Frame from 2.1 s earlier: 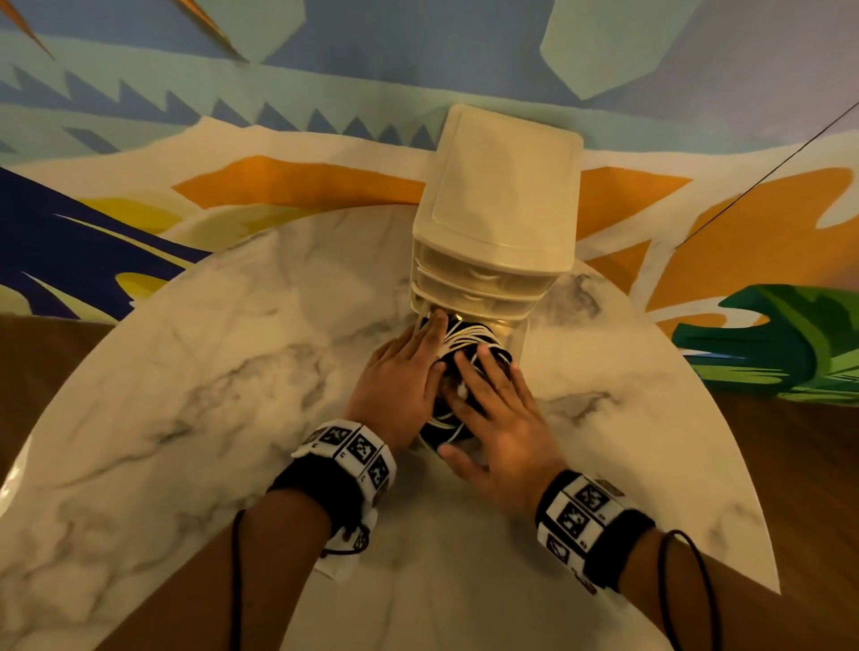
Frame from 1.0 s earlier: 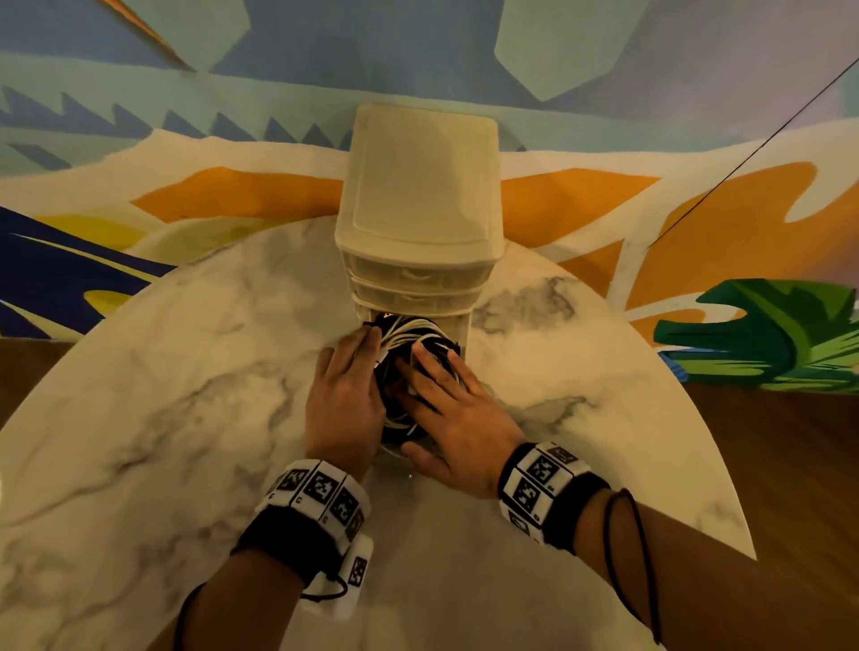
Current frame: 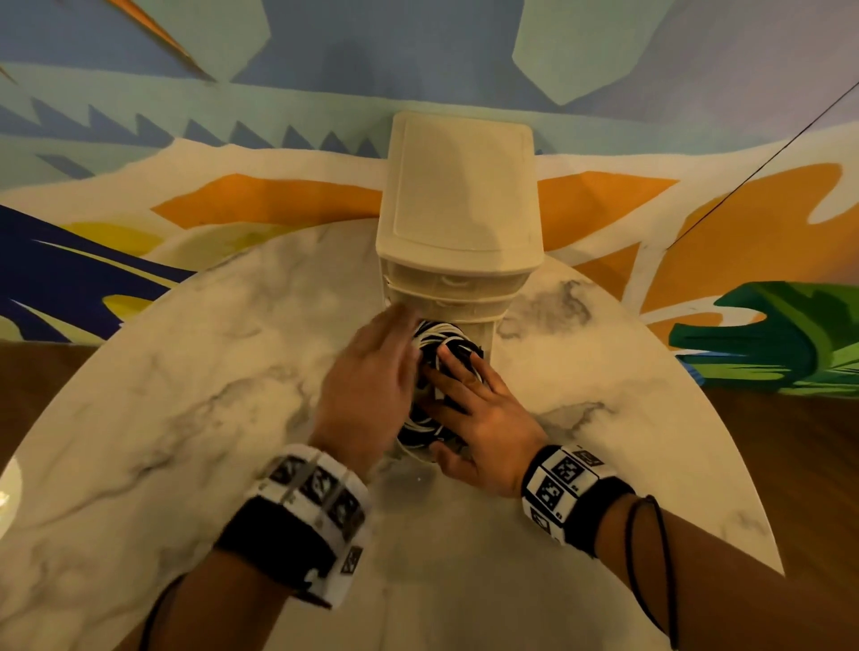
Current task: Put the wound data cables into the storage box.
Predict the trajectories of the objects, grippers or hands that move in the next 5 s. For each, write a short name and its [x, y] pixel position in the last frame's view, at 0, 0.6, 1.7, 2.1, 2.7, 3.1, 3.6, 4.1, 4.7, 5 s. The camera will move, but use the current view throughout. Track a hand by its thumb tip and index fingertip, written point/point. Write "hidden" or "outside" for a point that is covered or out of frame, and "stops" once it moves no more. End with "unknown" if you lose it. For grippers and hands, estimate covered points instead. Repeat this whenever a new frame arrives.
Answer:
bundle of coiled black and white cables: [438, 380] [444, 372] [453, 365] [456, 350] [456, 350] [459, 361] [456, 363] [459, 352] [444, 360] [439, 356]
clear plastic drawer: [440, 397] [440, 397] [440, 397] [440, 397] [440, 397] [440, 397] [440, 397] [440, 397] [444, 388] [442, 373]
left hand: [412, 346]/[410, 310] [442, 387]/[434, 338] [473, 388]/[443, 332] [505, 370]/[457, 323] [488, 363]/[461, 331] [451, 344]/[423, 331] [444, 368]/[430, 321] [477, 370]/[447, 339] [453, 418]/[432, 344] [423, 398]/[421, 341]
right hand: [432, 443]/[420, 399] [428, 465]/[428, 397] [448, 450]/[433, 377] [442, 439]/[422, 376] [442, 438]/[426, 380] [448, 447]/[429, 388] [451, 443]/[440, 392] [443, 426]/[426, 380] [445, 415]/[423, 367] [444, 419]/[426, 369]

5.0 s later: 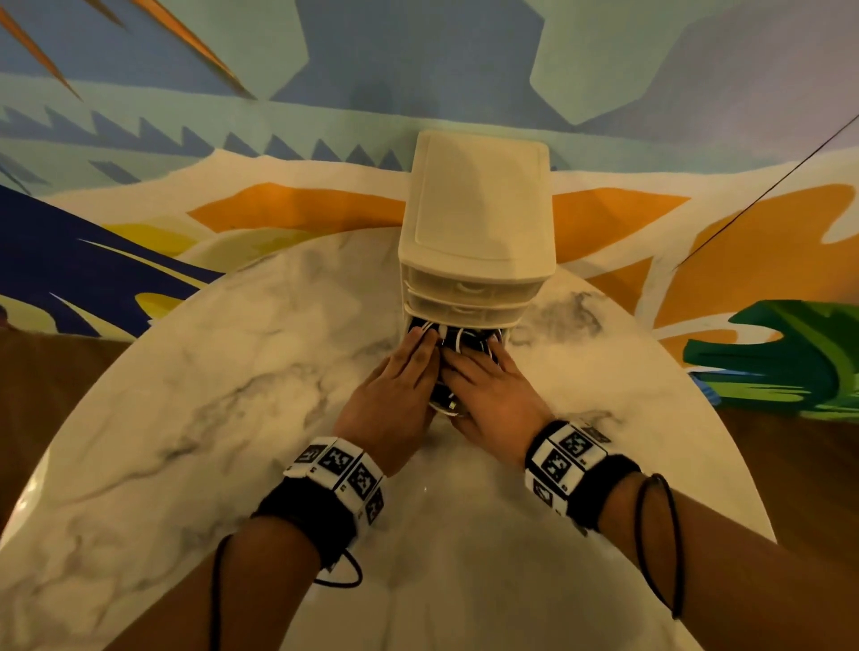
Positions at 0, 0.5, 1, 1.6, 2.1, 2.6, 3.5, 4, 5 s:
bundle of coiled black and white cables: [451, 358] [455, 359] [459, 360] [457, 358] [450, 348] [457, 350] [457, 341] [457, 335] [444, 329]
clear plastic drawer: [454, 373] [453, 375] [458, 376] [455, 372] [455, 372] [454, 371] [457, 367] [457, 345] [447, 340]
left hand: [435, 397]/[434, 344] [433, 385]/[437, 333] [436, 393]/[437, 335] [442, 394]/[439, 336] [453, 408]/[462, 359] [451, 418]/[456, 363] [470, 382]/[481, 338] [437, 366]/[429, 343] [434, 391]/[429, 332]
right hand: [454, 420]/[439, 371] [470, 406]/[468, 391] [467, 402]/[488, 360] [485, 365]/[483, 337] [472, 355]/[471, 350] [483, 420]/[488, 370] [495, 406]/[490, 356] [486, 362]/[494, 347] [455, 375]/[449, 341]

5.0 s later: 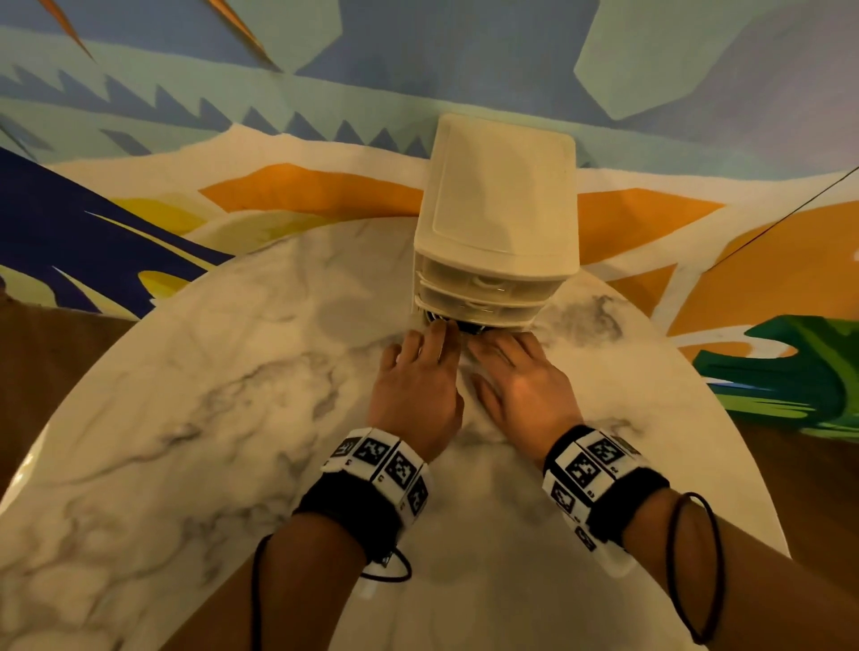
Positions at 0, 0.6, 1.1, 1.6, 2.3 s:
left hand: [450, 391]/[448, 329] [465, 390]/[457, 325] [459, 406]/[459, 346] [461, 393]/[465, 340] [457, 391]/[455, 336]
right hand: [474, 376]/[470, 339] [483, 352]/[498, 344] [477, 333]/[496, 349] [488, 378]/[479, 349] [484, 358]/[475, 348]

